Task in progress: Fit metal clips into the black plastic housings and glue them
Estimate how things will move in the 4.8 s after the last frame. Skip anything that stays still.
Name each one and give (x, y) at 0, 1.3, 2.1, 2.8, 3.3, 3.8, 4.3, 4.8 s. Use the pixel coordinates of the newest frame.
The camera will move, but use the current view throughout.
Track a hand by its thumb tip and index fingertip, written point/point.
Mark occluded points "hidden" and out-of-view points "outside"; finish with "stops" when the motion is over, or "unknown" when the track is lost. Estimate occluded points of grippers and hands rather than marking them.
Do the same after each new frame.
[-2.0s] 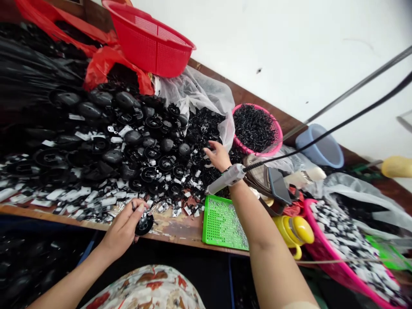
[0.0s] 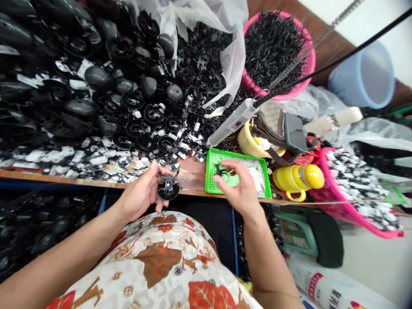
round black plastic housing: (167, 187) (165, 183) (164, 194) (180, 181) (191, 183) (202, 184) (199, 184) (198, 184)
gray electric screwdriver: (233, 122) (233, 122) (233, 122) (233, 122) (228, 119) (260, 164) (259, 169) (260, 171)
small black plastic insert: (221, 169) (168, 180) hidden hidden hidden hidden hidden hidden
left hand: (159, 162)/(171, 174) (168, 189)/(169, 168) (170, 203)/(173, 190) (189, 182)/(182, 172) (201, 180)/(191, 175) (211, 181)/(200, 176) stops
right hand: (216, 176)/(220, 166) (176, 193)/(174, 189) (173, 196)/(175, 199) (219, 177)/(221, 184) (207, 133)/(214, 118) (231, 167)/(232, 161) (230, 171)/(231, 166) (229, 172)/(233, 162)

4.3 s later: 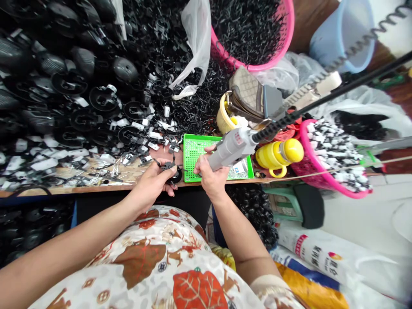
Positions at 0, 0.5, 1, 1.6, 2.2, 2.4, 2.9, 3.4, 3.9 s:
gray electric screwdriver: (229, 149) (230, 151) (246, 141) (251, 134) (231, 145) (264, 147) (231, 134) (243, 132) (240, 132)
left hand: (181, 168)/(171, 166) (181, 168)/(172, 167) (182, 167)/(173, 167) (180, 168)/(172, 165) (180, 163)/(174, 168) (180, 162)/(176, 170) (181, 166)/(177, 173) (182, 165)/(176, 169) (189, 178)/(178, 169)
right hand: (201, 155)/(205, 150) (200, 157)/(206, 146) (203, 150)/(197, 151) (210, 147)/(209, 140) (202, 154)/(208, 145) (222, 150)/(222, 137) (195, 144)/(198, 139) (215, 137)/(221, 133) (212, 137)/(218, 131)

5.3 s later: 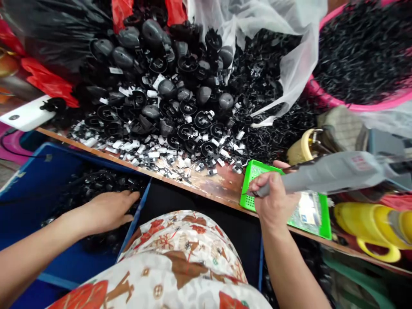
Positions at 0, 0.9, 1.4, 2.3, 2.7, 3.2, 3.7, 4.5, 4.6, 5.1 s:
gray electric screwdriver: (322, 174) (293, 136) stops
small black-and-white clip: hidden hidden hidden hidden hidden hidden (200, 167) (203, 176) stops
right hand: (274, 172)/(277, 165) (204, 182)/(194, 172) (226, 182)/(221, 172) (194, 182)/(195, 179) (195, 180)/(193, 182) (203, 181)/(204, 183) (220, 175)/(216, 173) (216, 177)/(214, 177) (218, 174)/(215, 173) (215, 177)/(214, 182)

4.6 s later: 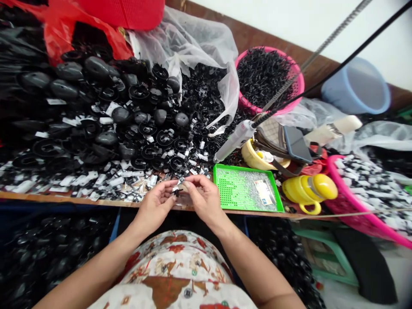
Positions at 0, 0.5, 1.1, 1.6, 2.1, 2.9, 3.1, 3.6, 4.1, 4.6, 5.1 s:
round black plastic housing: hidden hidden hidden hidden hidden (159, 227) (139, 217) (139, 208) (147, 208) (172, 214) (168, 203)
small black-and-white clip: (177, 189) (176, 188) (176, 195) (172, 190) (203, 186) (161, 218) (139, 206) (138, 198) (147, 198) hidden hidden
left hand: (178, 195)/(177, 183) (175, 194)/(177, 184) (177, 199)/(182, 192) (177, 195)/(176, 189) (178, 164)/(186, 157) (164, 221)/(164, 216) (146, 208)/(146, 203) (142, 200)/(141, 193) (152, 202)/(150, 196) (176, 216)/(177, 204) (173, 202)/(172, 194)
right hand: (186, 184)/(183, 184) (185, 188)/(185, 192) (179, 195)/(176, 195) (177, 194)/(171, 187) (204, 189)/(208, 182) (162, 230)/(161, 211) (163, 198)/(158, 194) (182, 189)/(176, 187) (173, 191)/(172, 193) (175, 190)/(177, 188) (177, 194)/(174, 191)

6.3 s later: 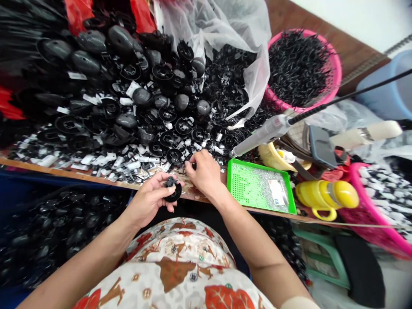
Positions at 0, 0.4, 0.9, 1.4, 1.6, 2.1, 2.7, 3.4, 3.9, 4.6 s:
round black plastic housing: (172, 191) (184, 193) (182, 193) (180, 198) (181, 199) (169, 188) (174, 193) (188, 181) (178, 191) (173, 194)
left hand: (178, 188)/(174, 180) (190, 191)/(185, 184) (190, 194)/(186, 188) (190, 201)/(188, 191) (186, 198)/(185, 192) (175, 178)/(176, 177) (175, 178)/(175, 180) (190, 172)/(189, 174) (178, 176)/(177, 177) (175, 176)/(175, 181)
right hand: (190, 162)/(192, 164) (189, 178)/(195, 168) (190, 185)/(191, 173) (190, 187)/(187, 180) (189, 190)/(185, 188) (189, 190)/(189, 188) (210, 153)/(209, 154) (212, 158)/(213, 157) (195, 185)/(194, 185) (186, 190)/(183, 190)

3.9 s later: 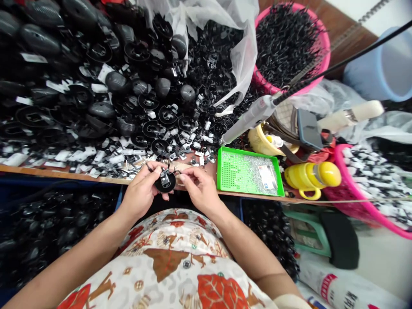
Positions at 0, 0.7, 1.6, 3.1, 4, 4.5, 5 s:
round black plastic housing: (165, 181) (161, 185) (151, 179) (158, 179) (164, 179) (162, 179) (167, 186)
small black plastic insert: hidden hidden hidden (183, 166) (165, 176) (162, 174) (169, 182)
left hand: (164, 166)/(164, 167) (162, 167)/(163, 172) (149, 163)/(152, 166) (160, 163)/(162, 167) (149, 162)/(170, 167) (170, 181)/(165, 168) (170, 190)/(176, 166)
right hand: (183, 174)/(182, 175) (174, 180)/(172, 180) (204, 129)/(199, 129) (185, 169)/(178, 164) (169, 188)/(166, 159) (176, 183)/(174, 159) (171, 191)/(172, 183)

